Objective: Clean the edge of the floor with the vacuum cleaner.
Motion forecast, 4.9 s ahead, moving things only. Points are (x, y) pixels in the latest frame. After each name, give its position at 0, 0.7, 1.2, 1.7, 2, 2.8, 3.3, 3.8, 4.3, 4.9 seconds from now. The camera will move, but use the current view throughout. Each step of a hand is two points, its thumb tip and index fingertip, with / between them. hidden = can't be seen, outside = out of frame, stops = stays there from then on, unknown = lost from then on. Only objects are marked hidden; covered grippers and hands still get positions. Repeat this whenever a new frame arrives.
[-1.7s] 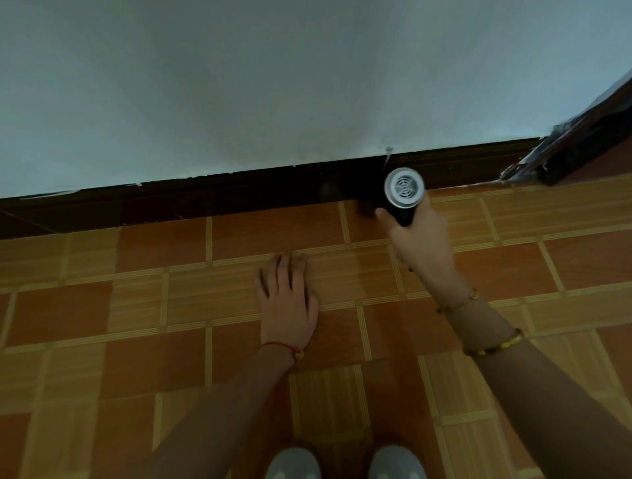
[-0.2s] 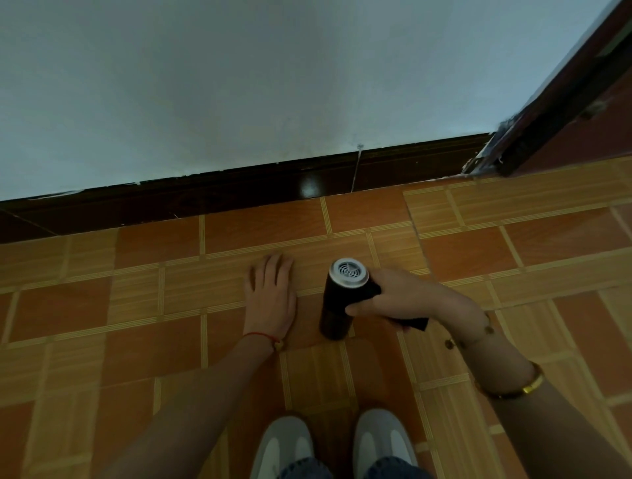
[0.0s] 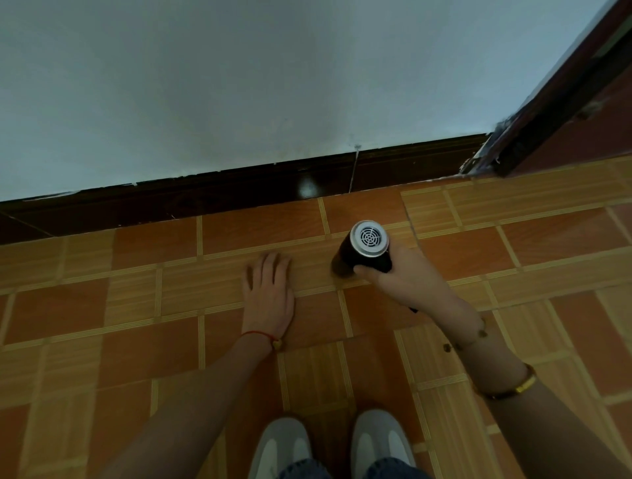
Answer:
black handheld vacuum cleaner: (363, 252) (367, 203) (374, 193) (384, 192) (409, 198) (436, 266) (454, 256) (481, 257) (484, 213) (456, 187)
left hand: (286, 284)/(285, 261) (288, 277)/(286, 253) (289, 279)/(286, 253) (289, 278)/(286, 254) (289, 277)/(286, 254) (341, 280)/(340, 255) (342, 280)/(340, 256) (362, 277)/(362, 254) (366, 268)/(363, 246) (369, 268)/(364, 247)
right hand: (353, 267)/(364, 242) (350, 213)/(373, 191) (357, 203)/(381, 183) (362, 199)/(385, 184) (390, 209)/(414, 193) (427, 278)/(440, 259) (440, 265)/(460, 247) (467, 269)/(482, 254) (469, 223)/(485, 210) (450, 199)/(461, 173)

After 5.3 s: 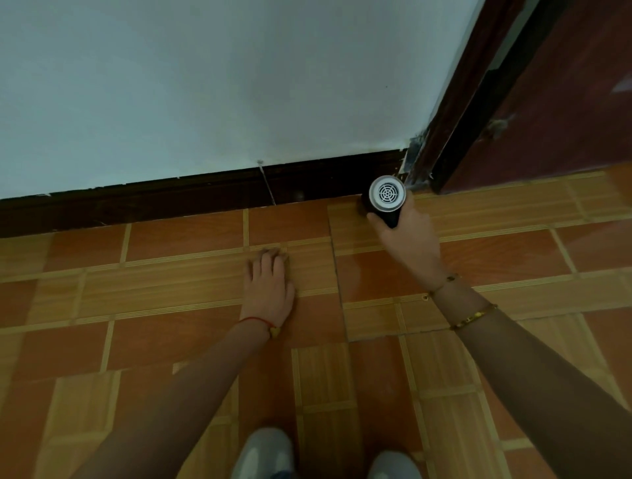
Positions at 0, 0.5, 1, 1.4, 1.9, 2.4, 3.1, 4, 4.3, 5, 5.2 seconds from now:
black handheld vacuum cleaner: (383, 202) (394, 204) (411, 196) (437, 188) (435, 191) (459, 205) (459, 216) (395, 191) (377, 195) (315, 198) (324, 198)
left hand: (287, 279)/(283, 259) (298, 277)/(294, 254) (298, 276)/(294, 253) (298, 277)/(294, 252) (297, 277)/(294, 252) (299, 277)/(294, 253) (298, 276)/(293, 254) (299, 277)/(294, 253) (299, 277)/(293, 252) (284, 275)/(281, 252) (243, 277)/(235, 257)
right hand: (369, 214)/(395, 188) (378, 215)/(408, 193) (395, 206)/(426, 185) (415, 194)/(446, 184) (412, 195)/(448, 184) (435, 212)/(464, 204) (443, 226)/(468, 216) (378, 196)/(394, 192) (360, 199)/(376, 204) (297, 202)/(316, 207) (307, 205)/(322, 215)

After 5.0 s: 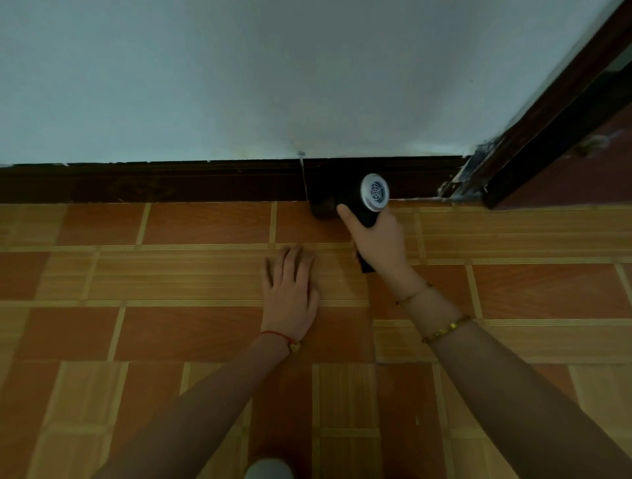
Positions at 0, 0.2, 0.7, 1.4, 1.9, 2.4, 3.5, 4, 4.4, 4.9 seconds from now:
black handheld vacuum cleaner: (358, 201) (368, 202) (307, 200) (265, 200) (350, 208) (393, 209) (453, 212) (402, 211) (315, 206) (296, 204)
left hand: (312, 282)/(311, 255) (267, 278)/(259, 254) (242, 280)/(229, 258) (243, 280)/(230, 256) (244, 281)/(231, 259) (287, 285)/(286, 260) (319, 289)/(321, 264) (268, 291)/(267, 266) (251, 294)/(250, 268) (252, 295)/(250, 267)
right hand: (339, 205)/(355, 211) (348, 208)/(360, 220) (286, 206)/(309, 201) (241, 204)/(270, 200) (327, 211)/(343, 221) (375, 210)/(384, 222) (431, 210)/(447, 219) (379, 214)/(404, 210) (293, 214)/(321, 200) (271, 210)/(302, 200)

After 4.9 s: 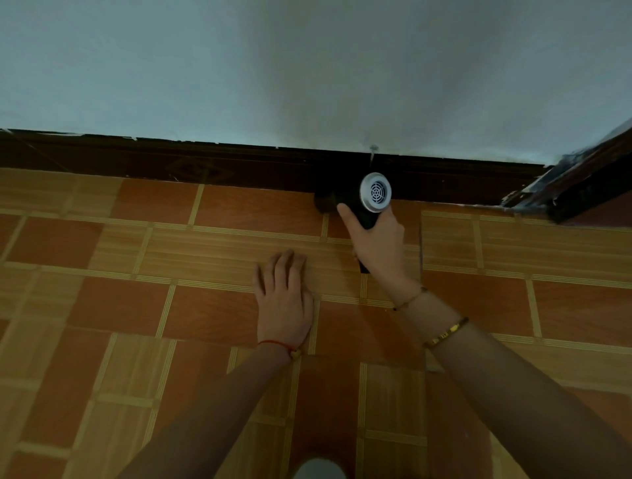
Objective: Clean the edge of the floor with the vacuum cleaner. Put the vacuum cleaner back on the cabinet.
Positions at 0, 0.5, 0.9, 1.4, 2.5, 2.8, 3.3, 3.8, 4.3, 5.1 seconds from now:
black handheld vacuum cleaner: (360, 201) (274, 186) (260, 182) (388, 201) (517, 220) (517, 225) (514, 246) (500, 303) (474, 304) hidden
left hand: (302, 288)/(301, 259) (304, 286)/(298, 259) (305, 287)/(299, 260) (304, 287)/(301, 259) (342, 300)/(341, 273) (357, 308)/(355, 282) (355, 307)/(353, 280) (369, 326)/(372, 303) (364, 334)/(369, 311) unknown
right hand: (338, 204)/(363, 197) (255, 192)/(280, 175) (242, 189)/(267, 171) (370, 210)/(385, 207) (496, 223)/(509, 235) (498, 227)/(496, 253) (494, 247)/(491, 275) (492, 299)/(473, 323) (475, 301)/(445, 324) unknown

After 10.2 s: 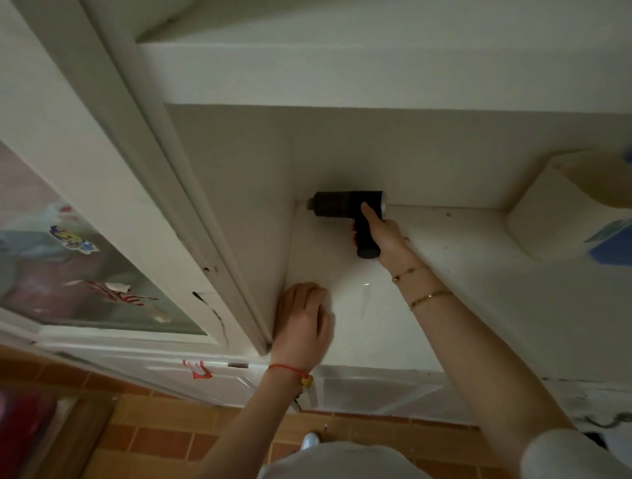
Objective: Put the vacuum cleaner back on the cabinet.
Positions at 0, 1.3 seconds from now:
black handheld vacuum cleaner: (360, 208) (344, 205)
right hand: (360, 206)/(354, 221) (349, 202)/(367, 233)

